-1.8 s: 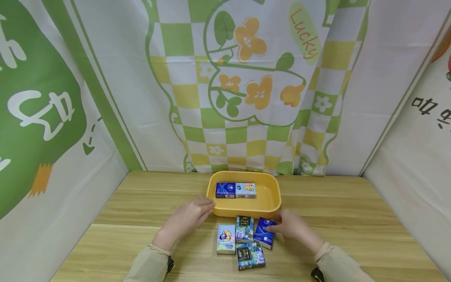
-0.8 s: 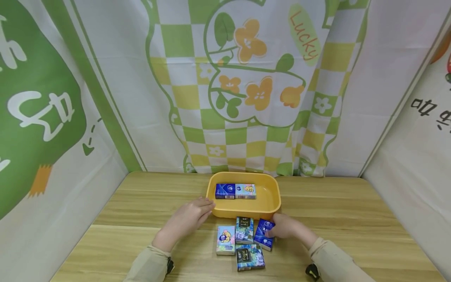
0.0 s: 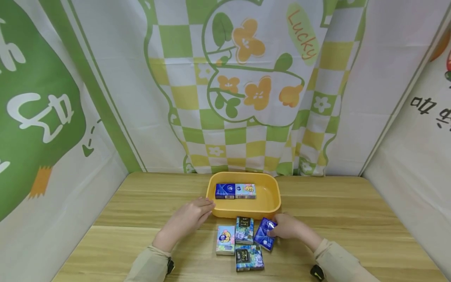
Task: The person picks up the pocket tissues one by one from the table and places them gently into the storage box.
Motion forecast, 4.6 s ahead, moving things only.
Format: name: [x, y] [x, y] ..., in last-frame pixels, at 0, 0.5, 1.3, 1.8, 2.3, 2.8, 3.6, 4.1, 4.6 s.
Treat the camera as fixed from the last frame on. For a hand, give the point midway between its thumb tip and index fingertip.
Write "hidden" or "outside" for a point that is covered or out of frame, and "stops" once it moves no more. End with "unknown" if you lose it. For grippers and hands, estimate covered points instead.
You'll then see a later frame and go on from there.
dark blue pocket tissue pack: [266, 234] [267, 232] [267, 231] [267, 228] [267, 222] [267, 211] [266, 196] [267, 190] [267, 189]
right hand: [263, 229] [265, 227] [265, 225] [264, 220] [265, 215] [266, 206] [263, 188] [263, 182] [262, 180]

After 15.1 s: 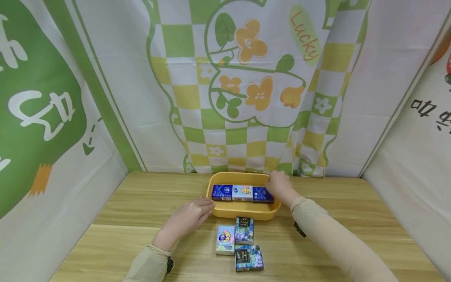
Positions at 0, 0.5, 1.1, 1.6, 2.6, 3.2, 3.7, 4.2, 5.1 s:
right hand: [262, 184] [261, 187] [257, 198] [256, 211] [249, 240] [246, 252] stops

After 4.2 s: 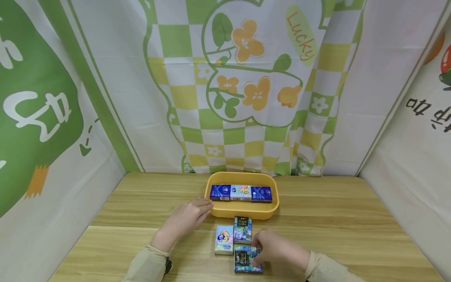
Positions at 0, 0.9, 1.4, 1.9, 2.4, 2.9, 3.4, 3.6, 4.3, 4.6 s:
blue-green floral tissue pack with black label: [248, 259] [247, 261] [244, 259] [244, 246] [246, 224] [246, 207] [244, 198] [243, 196] [239, 197] [237, 197]
right hand: [246, 253] [245, 254] [242, 250] [242, 238] [245, 218] [244, 201] [242, 192] [240, 191] [239, 192] [235, 194]

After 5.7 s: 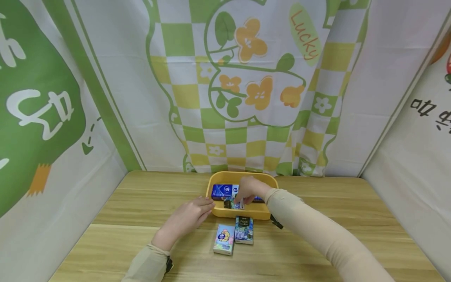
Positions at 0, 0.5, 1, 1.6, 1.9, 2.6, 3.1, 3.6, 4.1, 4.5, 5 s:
blue-green floral tissue pack with black label: [234, 202] [230, 202] [226, 202] stops
right hand: [231, 201] [229, 201] [227, 202] [225, 201] [225, 200] [225, 202] [223, 201] [223, 199] [224, 197] [231, 191] [234, 189]

